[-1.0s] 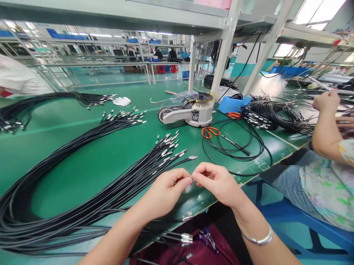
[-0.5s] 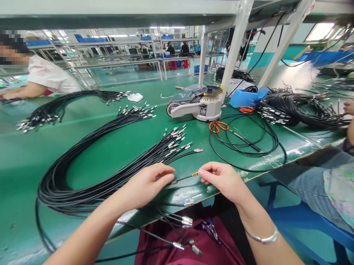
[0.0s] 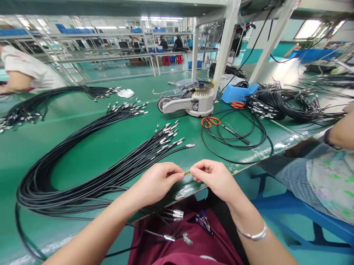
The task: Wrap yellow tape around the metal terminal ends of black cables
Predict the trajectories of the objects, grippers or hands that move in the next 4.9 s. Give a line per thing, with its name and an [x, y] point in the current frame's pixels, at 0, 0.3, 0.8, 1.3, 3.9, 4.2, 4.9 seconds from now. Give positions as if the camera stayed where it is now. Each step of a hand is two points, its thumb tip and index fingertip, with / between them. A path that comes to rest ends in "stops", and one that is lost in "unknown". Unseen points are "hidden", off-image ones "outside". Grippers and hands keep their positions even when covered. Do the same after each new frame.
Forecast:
right hand: [190, 170]/[191, 174] [190, 170]/[191, 174] [192, 174]/[193, 178] [192, 173]/[193, 178] [194, 88]/[192, 91] [195, 89]/[193, 92] unknown

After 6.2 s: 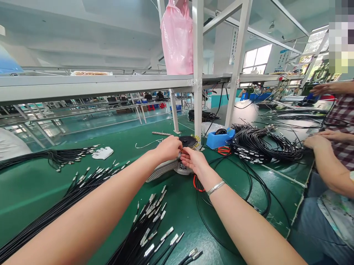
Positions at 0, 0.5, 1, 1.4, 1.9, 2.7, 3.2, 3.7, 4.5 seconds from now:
black cable with metal terminal: [167, 234] [167, 234] [167, 234] [167, 234] [167, 234] outside outside outside outside
left hand: [179, 149]/[181, 152] [179, 149]/[179, 153] [172, 155]/[173, 156] outside/[137, 260] outside outside outside outside outside
right hand: [184, 148]/[182, 151] [183, 148]/[182, 149] [184, 149]/[183, 151] [185, 148]/[183, 151] [186, 151]/[185, 151] outside outside outside outside

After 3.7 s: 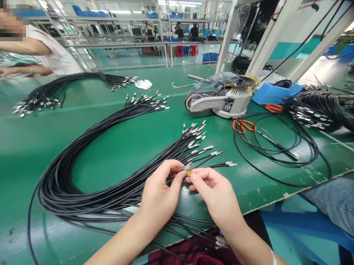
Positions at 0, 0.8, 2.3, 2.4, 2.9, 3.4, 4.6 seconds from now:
black cable with metal terminal: [186, 168] [186, 167] [182, 166] [182, 165] [181, 166] [181, 179] [193, 182]
piece of yellow tape: [190, 173] [188, 168] [184, 167] [184, 166] [181, 166] [180, 182] [197, 188]
left hand: [183, 172]/[184, 171] [178, 174]/[188, 177] [178, 170]/[180, 175] [177, 170]/[179, 176] [180, 168]/[178, 176] [181, 183]/[175, 195] [195, 188]/[197, 197]
right hand: [190, 175]/[192, 182] [186, 172]/[189, 180] [186, 171]/[186, 176] [186, 170]/[186, 176] [184, 169]/[183, 173] [184, 180]/[181, 178] [200, 187]/[200, 191]

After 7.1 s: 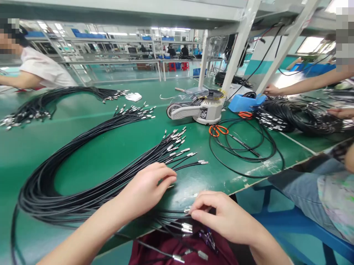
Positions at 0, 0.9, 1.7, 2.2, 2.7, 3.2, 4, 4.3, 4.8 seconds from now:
black cable with metal terminal: hidden [202, 155] [201, 156] [197, 149] [202, 152] [202, 152] [203, 151] [200, 150] [200, 151]
piece of yellow tape: hidden hidden hidden [211, 113] [203, 156] [202, 154] [203, 152] [199, 151] [200, 153]
left hand: [176, 180]/[178, 183] [199, 157]/[201, 161] [197, 160]/[204, 158] [193, 154]/[196, 154] [198, 158]/[202, 154] [195, 158]/[203, 158] [195, 158]/[205, 154] [196, 157]/[200, 153] [195, 156]/[198, 160]
right hand: [193, 210]/[191, 216] [205, 149]/[204, 153] [211, 95]/[209, 98] [211, 112]/[210, 115] [203, 154]/[202, 160] [203, 153]/[201, 160] [202, 153]/[202, 160] [200, 152]/[200, 158] [200, 154]/[199, 158]

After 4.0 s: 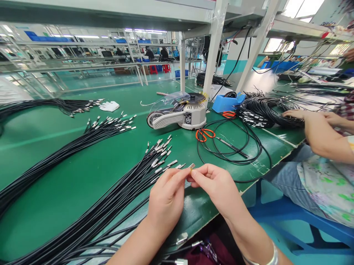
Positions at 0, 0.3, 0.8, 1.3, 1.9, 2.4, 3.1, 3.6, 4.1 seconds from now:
black cable with metal terminal: [191, 168] [187, 167] [187, 168] [189, 172] [188, 181] [195, 185] [204, 190] [197, 192] [204, 191]
piece of yellow tape: [191, 169] [187, 168] [187, 169] [189, 173] [189, 181] [194, 186] [200, 186] [203, 187] [208, 189]
left hand: [182, 178]/[193, 172] [183, 176]/[188, 170] [182, 174]/[186, 178] [188, 175]/[188, 185] [187, 188]/[181, 203] [193, 193]/[191, 205] [204, 193]/[205, 205] [195, 199]/[196, 203] [207, 195]/[206, 202]
right hand: [190, 171]/[191, 177] [187, 170]/[188, 176] [188, 172]/[188, 175] [191, 173]/[189, 175] [191, 184]/[192, 185] [198, 193]/[191, 182] [208, 192]/[207, 194] [208, 183]/[207, 186] [212, 185]/[211, 188]

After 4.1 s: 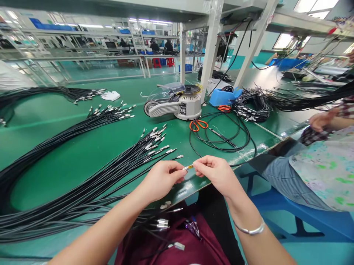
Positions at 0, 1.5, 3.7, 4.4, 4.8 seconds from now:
black cable with metal terminal: [186, 169] [194, 174] hidden hidden hidden
black cable with metal terminal: hidden hidden [174, 157] [171, 152] [169, 148]
left hand: [188, 172]/[187, 178] [193, 175]/[194, 184] [171, 157]/[178, 162] unknown
right hand: [193, 164]/[193, 168] [195, 172]/[197, 176] [178, 151]/[178, 156] [180, 91]/[177, 94] unknown

